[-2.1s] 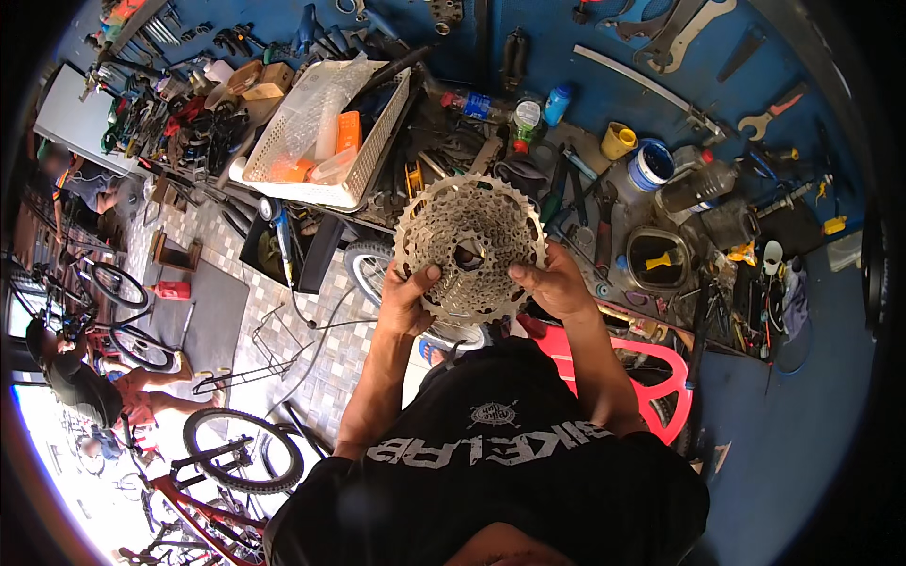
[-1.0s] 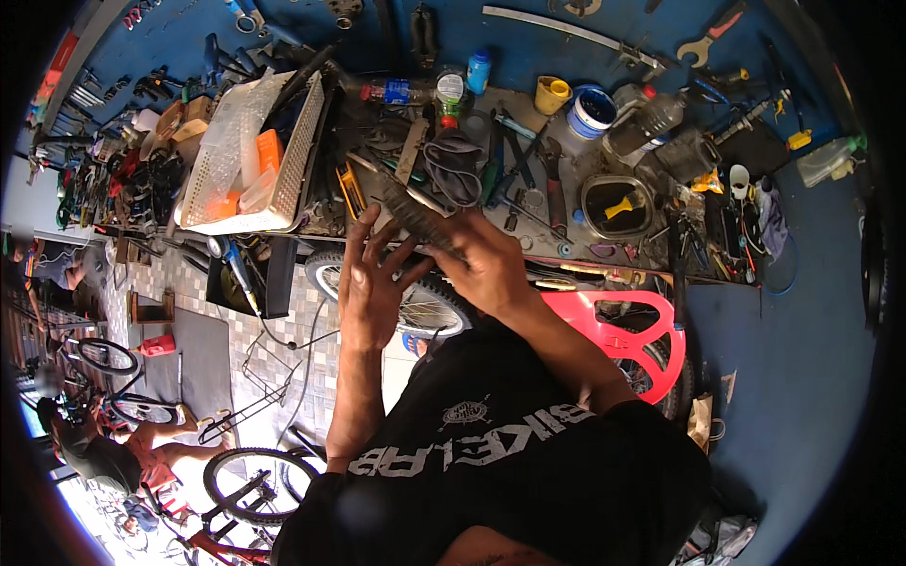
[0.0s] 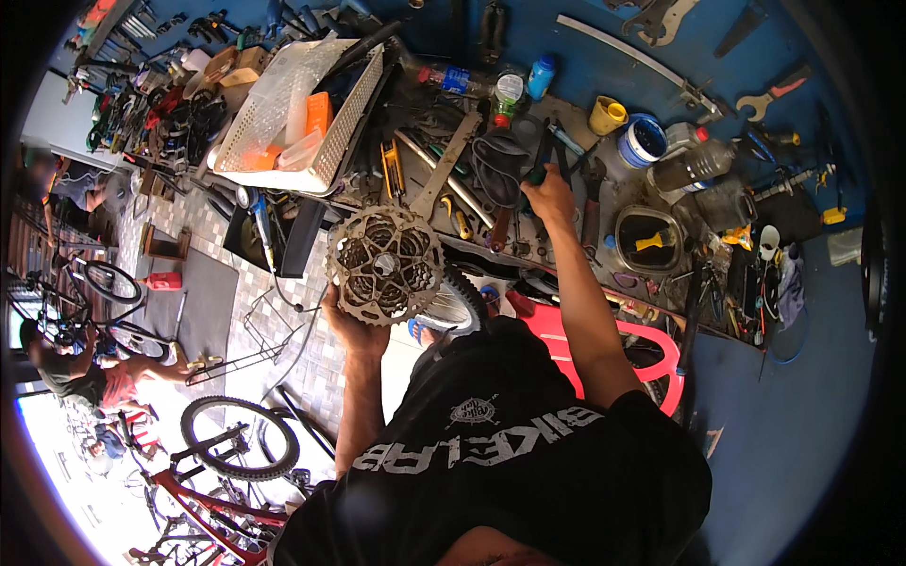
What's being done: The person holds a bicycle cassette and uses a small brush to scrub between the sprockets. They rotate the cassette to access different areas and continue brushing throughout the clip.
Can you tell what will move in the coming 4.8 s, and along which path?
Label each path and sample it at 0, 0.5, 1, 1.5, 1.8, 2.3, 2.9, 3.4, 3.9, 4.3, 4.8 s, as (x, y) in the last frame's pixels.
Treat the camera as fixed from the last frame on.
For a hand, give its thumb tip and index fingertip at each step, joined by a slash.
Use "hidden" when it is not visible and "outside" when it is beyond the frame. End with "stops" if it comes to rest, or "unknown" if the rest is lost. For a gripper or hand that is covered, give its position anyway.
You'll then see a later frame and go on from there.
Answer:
bicycle cassette: (385, 265) (371, 275) (391, 261) (466, 188) (468, 173) (451, 181) stops
green folding hex key set: (538, 170) (557, 166) (594, 174) (580, 232) (558, 265) (543, 229) (493, 251) (486, 239) (479, 244) (480, 248) (498, 260)
left hand: (328, 286)/(357, 256) (316, 299)/(344, 268) (338, 277)/(366, 252) (430, 184)/(442, 179) (439, 175)/(430, 167) (448, 229)/(445, 226) (462, 252)/(452, 221) (464, 255)/(458, 224) (468, 263)/(455, 218) (478, 262)/(463, 236) (474, 277)/(472, 269)
right hand: (522, 184)/(549, 165) (568, 160)/(577, 144) (619, 170)/(606, 163) (596, 205)/(574, 213) (571, 240)/(544, 264) (557, 211)/(543, 219) (509, 230)/(483, 227) (510, 223)/(488, 208) (540, 224)/(479, 209) (515, 246)/(481, 214) (489, 274)/(489, 249)

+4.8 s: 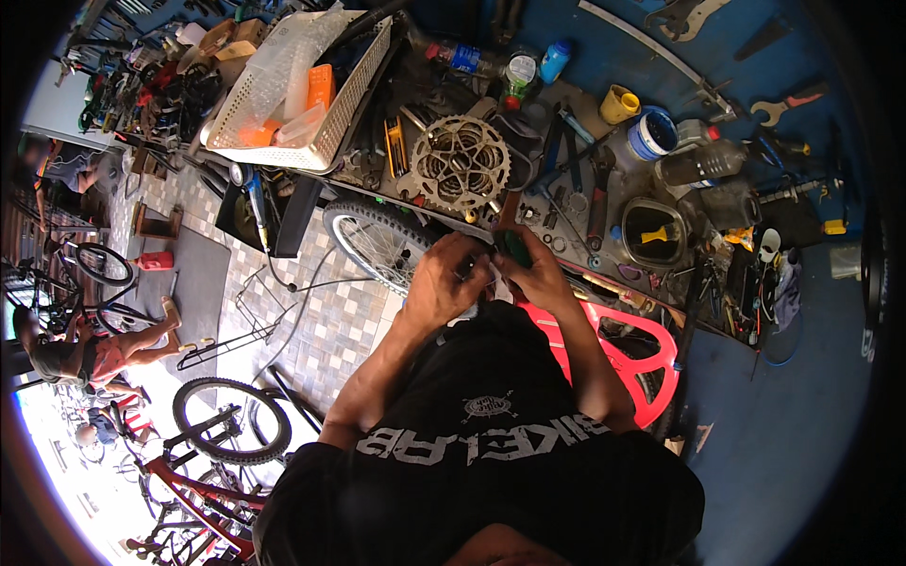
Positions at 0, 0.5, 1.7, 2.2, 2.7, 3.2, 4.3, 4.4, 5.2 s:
bicycle cassette: (462, 163) (461, 162) (423, 143) (415, 163) (414, 167) (419, 164) (391, 133) (393, 139) (412, 170)
green folding hex key set: (511, 249) (520, 263) (557, 240) (488, 237) (482, 232) (487, 219) (492, 289) (515, 275) (522, 232)
left hand: (482, 265)/(480, 256) (427, 195)/(425, 191) (361, 168)/(384, 135) (351, 218)/(353, 157) (350, 228)/(346, 161) (378, 231)/(359, 180) (345, 214)/(325, 160) (321, 200)/(335, 142) (319, 228)/(359, 161)
right hand: (496, 261)/(496, 235) (515, 238)/(507, 217) (533, 217)/(529, 202) (466, 239)/(476, 229) (460, 233)/(461, 222) (466, 248)/(466, 226) (476, 186)/(455, 212) (510, 179)/(483, 197) (472, 208)/(479, 191)

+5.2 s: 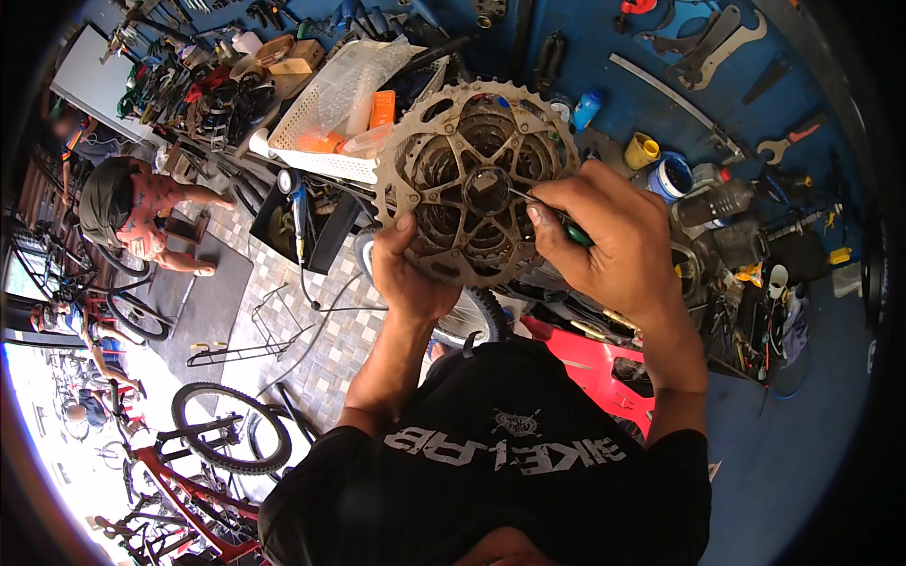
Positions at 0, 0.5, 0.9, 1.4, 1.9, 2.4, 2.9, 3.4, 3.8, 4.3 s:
bicycle cassette: (478, 184) (484, 194) (483, 194) (482, 191) (482, 190) (480, 192) (448, 192) (443, 217) (447, 194) (452, 180)
green folding hex key set: (575, 231) (554, 223) (559, 221) (598, 229) (592, 235) (576, 241) (608, 194) (535, 168) hidden hidden
left hand: (392, 223)/(431, 172) (404, 241)/(440, 182) (399, 236)/(442, 184) (379, 224)/(425, 168) (376, 227)/(424, 171) (378, 244)/(420, 183) (368, 243)/(394, 190) (412, 218)/(424, 210) (419, 197)/(431, 190) (417, 187)/(414, 185)
right hand: (537, 210)/(544, 196) (522, 209)/(541, 200) (530, 204)/(540, 194) (565, 209)/(573, 194) (564, 219)/(570, 206) (551, 225)/(558, 215) (580, 182)/(595, 176) (530, 174)/(538, 161) (499, 192)/(513, 182) (529, 171)/(549, 161)

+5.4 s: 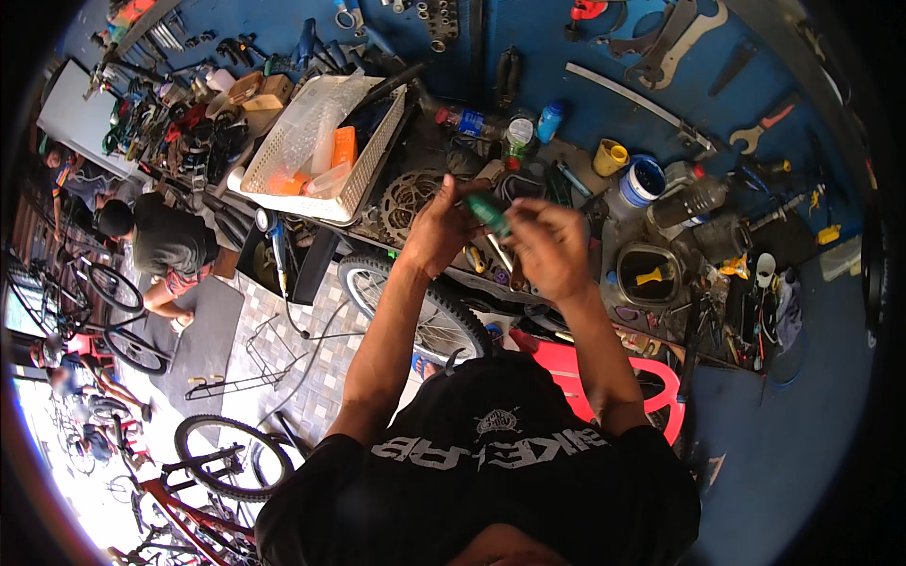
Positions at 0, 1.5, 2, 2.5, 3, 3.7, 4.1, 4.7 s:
green folding hex key set: (488, 214) (495, 209) (476, 242) (475, 247) (503, 284) (508, 224) (500, 232) (556, 234)
left hand: (447, 180)/(481, 183) (515, 242)/(496, 197) (468, 168)/(479, 197) (473, 246)/(469, 231) (486, 290)/(499, 266) (501, 251)/(486, 192) (499, 251)/(492, 198) (465, 166)/(453, 142)
right hand: (511, 233)/(510, 219) (480, 252)/(502, 221) (476, 273)/(487, 218) (468, 280)/(491, 232) (520, 243)/(479, 266) (529, 209)/(497, 183) (512, 221)/(497, 195) (578, 222)/(549, 213)

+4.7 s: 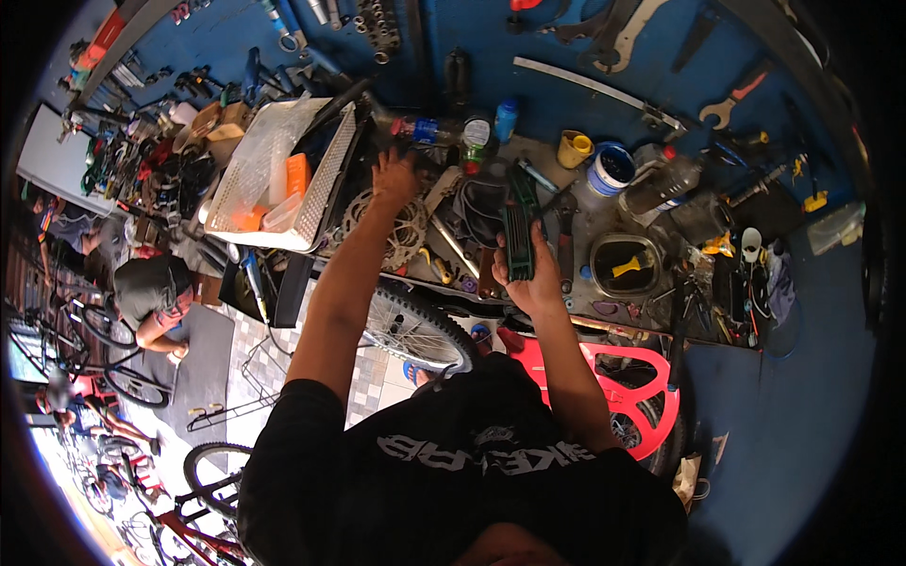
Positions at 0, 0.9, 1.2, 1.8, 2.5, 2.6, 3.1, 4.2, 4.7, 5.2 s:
green folding hex key set: (518, 238) (490, 194) (479, 191) (516, 187) (489, 205) (487, 206) (484, 219) (479, 234) (467, 244) (468, 250)
dirty olive rag: (411, 167) (490, 162) (480, 165) (407, 132) (444, 145) stops
left hand: (425, 175)/(411, 152) (481, 169)/(475, 180) (464, 153)/(461, 164) (420, 133)/(403, 138) (481, 235)/(467, 160) (476, 232)/(469, 157) (465, 232)/(470, 178) (466, 240)/(474, 190) (456, 242)/(462, 205) (453, 252)/(459, 219)
right hand: (540, 223)/(509, 217) (504, 160)/(493, 150) (488, 173)/(483, 159) (541, 165)/(508, 142) (520, 180)/(491, 150) (516, 182)/(489, 153) (500, 197)/(481, 170) (491, 198)/(468, 182) (480, 205)/(455, 192) (477, 213)/(454, 201)

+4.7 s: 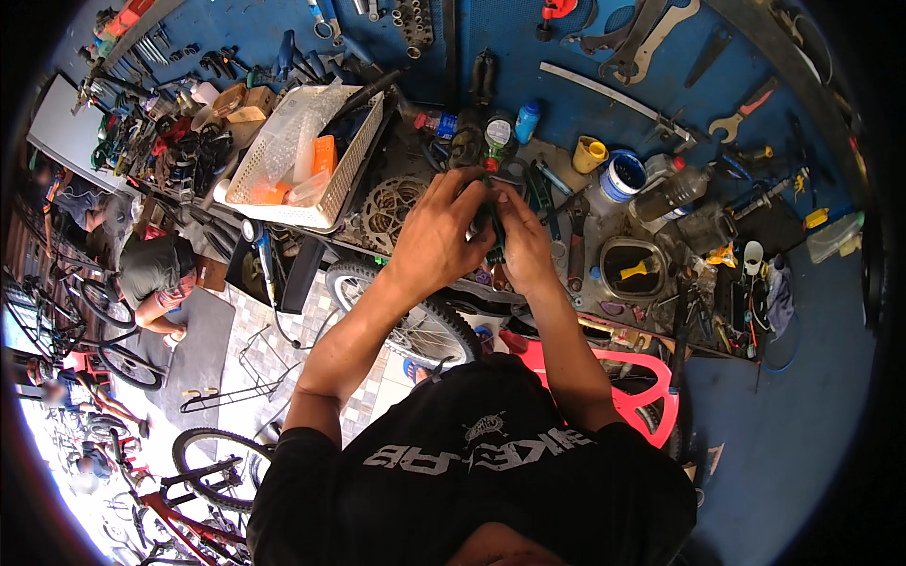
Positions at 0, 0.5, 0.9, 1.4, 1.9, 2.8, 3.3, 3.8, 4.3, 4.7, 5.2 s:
bicycle cassette: (395, 212) (395, 212) (395, 212) (395, 212) (395, 212) (395, 212) (395, 212) (407, 216) (407, 213) (402, 203) (368, 208)
green folding hex key set: (491, 229) (492, 236) (487, 258) (474, 235) (479, 211) (464, 297) (442, 328) (451, 305) (473, 275) (478, 250) (452, 228)
left hand: (482, 225)/(492, 190) (478, 236)/(487, 204) (466, 244)/(477, 224) (464, 240)/(466, 211) (455, 221)/(452, 201) (453, 314)/(455, 309) (394, 296)/(403, 283) (397, 229)/(391, 225) (386, 210)/(382, 203) (348, 223)/(367, 190) (291, 261)/(328, 201)
right hand: (506, 194)/(481, 181) (502, 201)/(479, 190) (493, 212)/(470, 203) (484, 216)/(471, 205) (469, 224)/(490, 189) (457, 324)/(468, 282) (449, 341)/(430, 310) (439, 293)/(432, 262) (468, 255)/(455, 226) (469, 265)/(456, 224) (464, 268)/(413, 237)

